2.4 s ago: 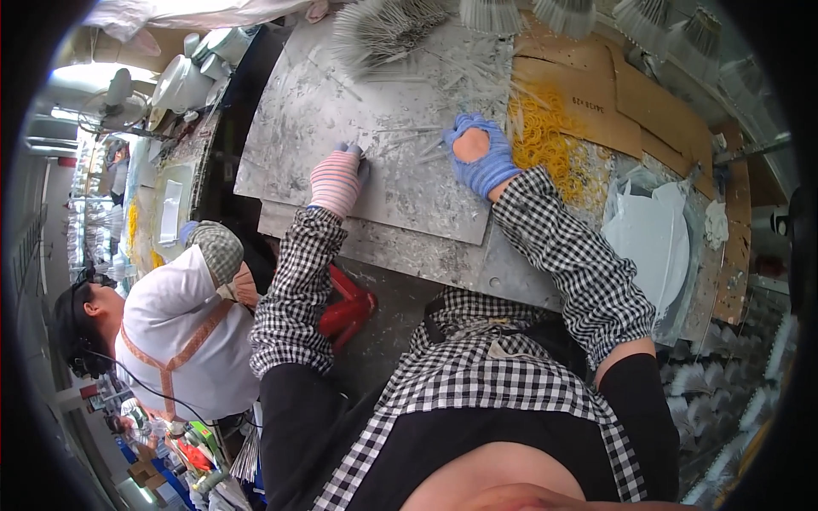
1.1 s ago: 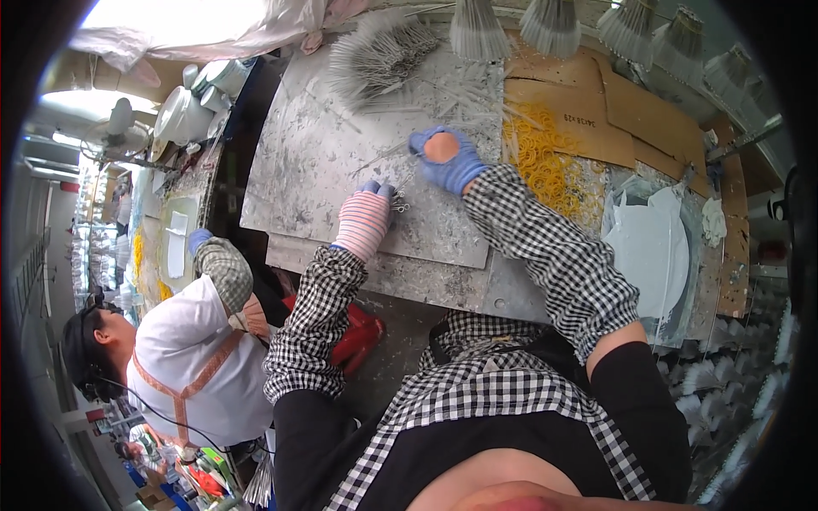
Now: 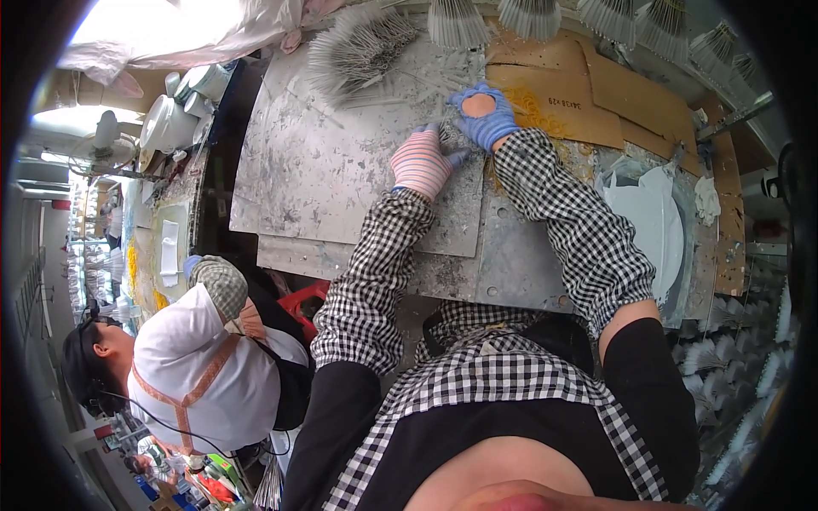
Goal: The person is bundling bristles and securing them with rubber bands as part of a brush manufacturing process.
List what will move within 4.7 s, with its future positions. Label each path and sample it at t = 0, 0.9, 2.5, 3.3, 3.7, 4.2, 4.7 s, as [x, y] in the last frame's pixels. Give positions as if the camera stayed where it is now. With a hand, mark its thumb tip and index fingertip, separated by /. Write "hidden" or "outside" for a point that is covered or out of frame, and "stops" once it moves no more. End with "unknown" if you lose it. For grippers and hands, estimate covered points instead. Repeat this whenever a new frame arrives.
bundle of grey bristles: [441, 141] [386, 193] [381, 187] [356, 209] [436, 223] [482, 234] [433, 211]
left hand: [455, 152]/[431, 136] [392, 187]/[399, 181] [384, 188]/[370, 172] [373, 202]/[372, 193] [445, 206]/[447, 203] [481, 231]/[488, 208] [444, 189]/[446, 180]
right hand: [461, 119]/[456, 100] [449, 191]/[448, 186] [441, 145]/[449, 137] [431, 161]/[425, 158] [455, 216]/[460, 206] [483, 225]/[481, 231] [482, 148]/[488, 139]

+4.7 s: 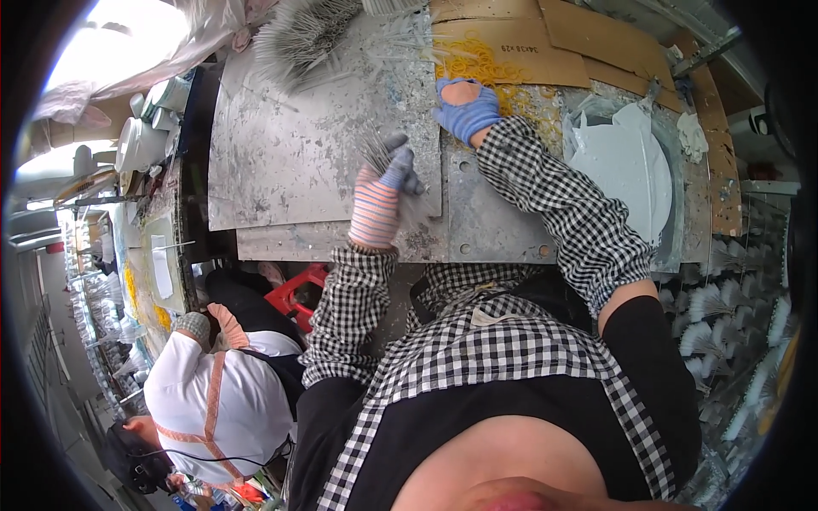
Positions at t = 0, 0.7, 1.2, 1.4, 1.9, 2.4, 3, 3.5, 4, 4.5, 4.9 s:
bundle of grey bristles: [394, 176] [406, 205] [404, 219] [412, 218] [417, 206] [428, 213] [484, 202] [440, 191] [373, 161] [401, 176] [402, 156]
left hand: [401, 152]/[404, 143] [393, 163]/[409, 154] [379, 189]/[383, 171] [397, 186]/[401, 170] [406, 170]/[412, 155] [418, 180]/[423, 166] [467, 157]/[480, 148] [441, 174]/[445, 163] [393, 158]/[391, 151] [390, 150]/[388, 142] [382, 124]/[407, 117]
right hand: [440, 106]/[447, 97] [454, 176]/[435, 157] [447, 137]/[428, 131] [445, 136]/[433, 132] [443, 106]/[430, 91] [449, 92]/[440, 88] [503, 184]/[499, 174] [490, 193]/[479, 183] [418, 63]/[427, 30] [404, 72]/[404, 66] [410, 144]/[401, 128]

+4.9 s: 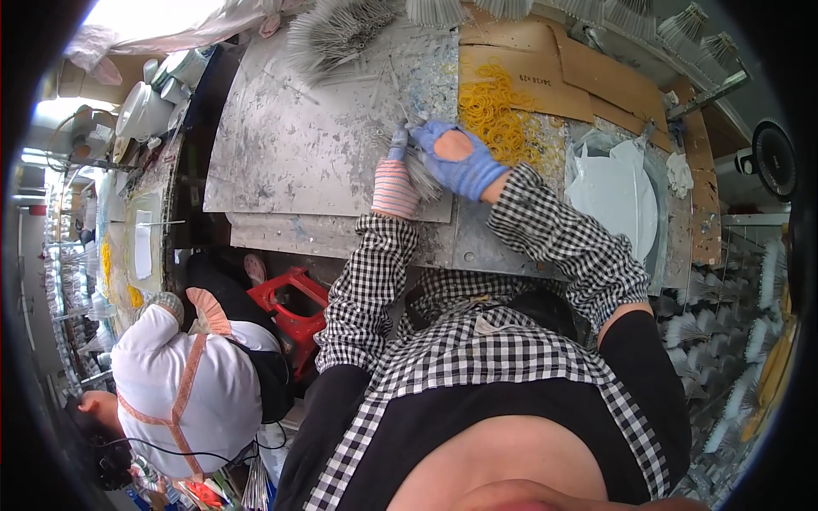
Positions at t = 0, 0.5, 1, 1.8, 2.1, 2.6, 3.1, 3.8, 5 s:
bundle of grey bristles: [415, 164] [416, 182] [457, 234] [464, 232] [450, 246] [452, 230] [444, 213] [484, 210] [417, 121]
left hand: [402, 129]/[424, 127] [413, 156]/[418, 136] [480, 223]/[491, 208] [486, 229]/[489, 221] [479, 227]/[485, 221] [452, 188]/[471, 180] [420, 178]/[428, 168] [504, 220]/[507, 201] [411, 124]/[418, 116]
right hand: [427, 152]/[419, 136] [483, 178]/[475, 163] [533, 135]/[514, 138] [492, 187]/[491, 180] [545, 135]/[539, 131] [506, 240]/[495, 221] [497, 247]/[496, 234] [538, 198]/[525, 185] [463, 79]/[460, 76]

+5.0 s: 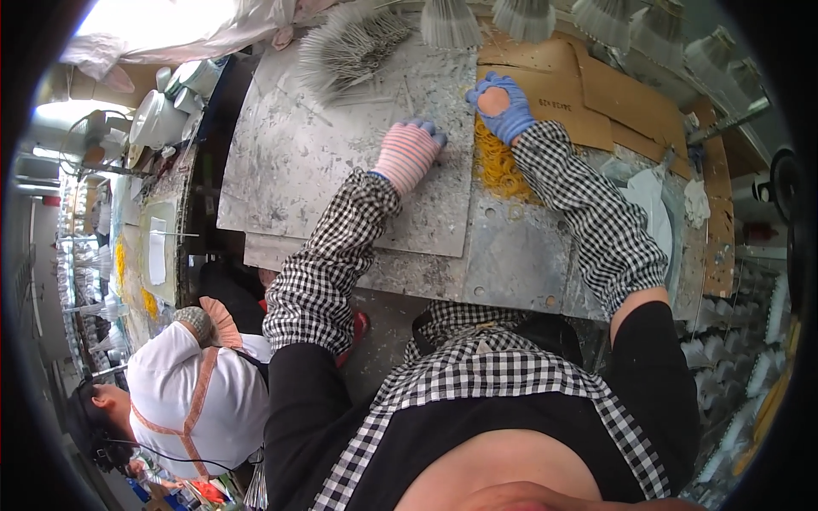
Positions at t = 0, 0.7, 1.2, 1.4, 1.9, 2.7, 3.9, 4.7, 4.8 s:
bundle of grey bristles: [432, 144] [373, 155] [308, 103] [305, 121] [275, 87] [253, 73] [358, 129] [343, 87] [346, 104]
left hand: [426, 147]/[434, 139] [368, 162]/[357, 147] [321, 114]/[300, 115] [315, 137]/[301, 134] [292, 97]/[277, 102] [260, 90]/[252, 89] [366, 143]/[364, 113] [341, 98]/[331, 68] [346, 118]/[337, 90]
right hand: [480, 100]/[478, 97] [419, 90]/[420, 88] [426, 101]/[428, 102] [429, 113]/[434, 114] [379, 124]/[374, 118] [374, 137]/[375, 124] [379, 109]/[372, 98] [384, 95]/[379, 85] [373, 91]/[370, 80]

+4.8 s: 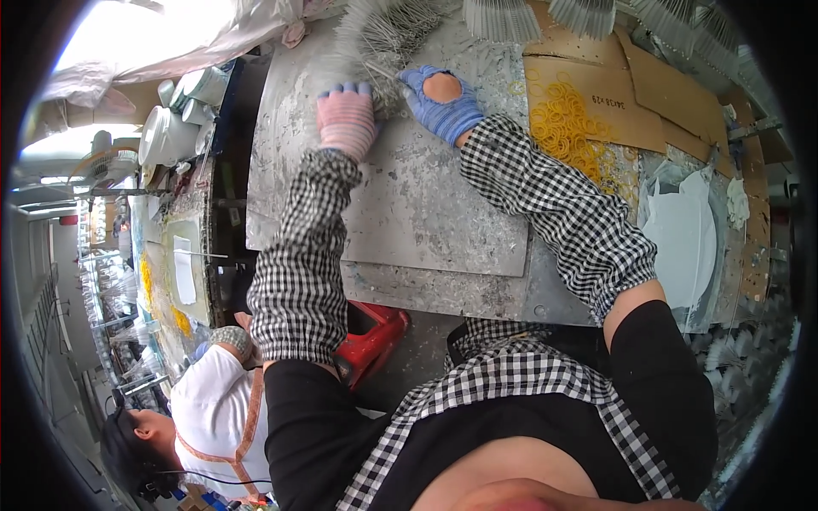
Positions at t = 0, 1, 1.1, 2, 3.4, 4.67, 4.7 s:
bundle of grey bristles: [376, 102] [402, 202] [402, 196] [382, 229] [567, 261] [559, 291] [559, 296]
left hand: [377, 118]/[364, 88] [385, 212]/[395, 181] [384, 211]/[396, 174] [369, 230]/[375, 209] [585, 270]/[577, 243] [555, 301]/[564, 248] [554, 300]/[564, 250]
right hand: [407, 88]/[402, 75] [385, 140]/[367, 134] [388, 144]/[378, 137] [390, 179]/[379, 176] [605, 296]/[620, 228] [557, 303]/[579, 251] [557, 304]/[580, 251]

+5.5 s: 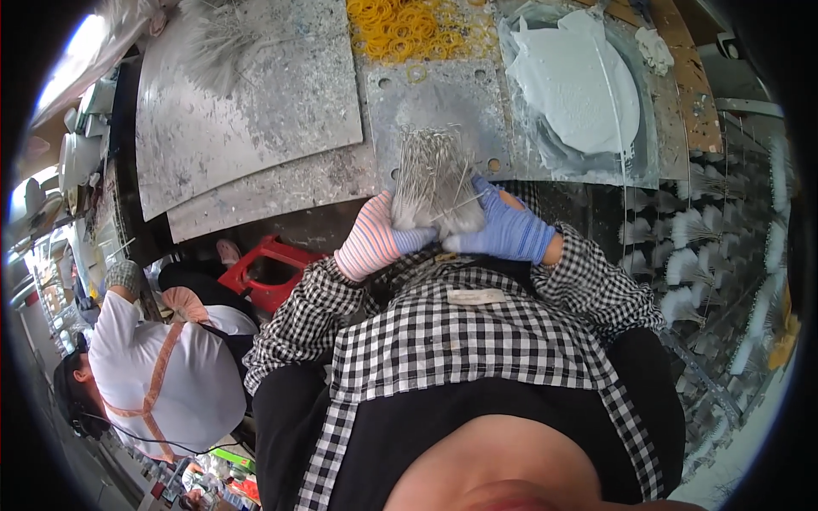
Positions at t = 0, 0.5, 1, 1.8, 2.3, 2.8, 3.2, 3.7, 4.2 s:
bundle of grey bristles: [435, 179] [439, 196] [439, 184] [441, 195] [445, 194] [463, 186] [465, 217] [412, 105] [433, 181]
left hand: [435, 231]/[431, 180] [422, 246]/[416, 217] [421, 248]/[419, 243] [413, 198]/[440, 192] [468, 258]/[458, 220] [461, 276]/[447, 209] [494, 235]/[504, 160] [456, 121]/[438, 86] [467, 252]/[471, 85]
right hand: [447, 244]/[450, 175] [468, 240]/[467, 207] [463, 225]/[457, 195] [439, 241]/[445, 196] [435, 237]/[426, 206] [453, 234]/[439, 209] [456, 271]/[422, 197] [407, 153]/[422, 78] [434, 236]/[409, 175]

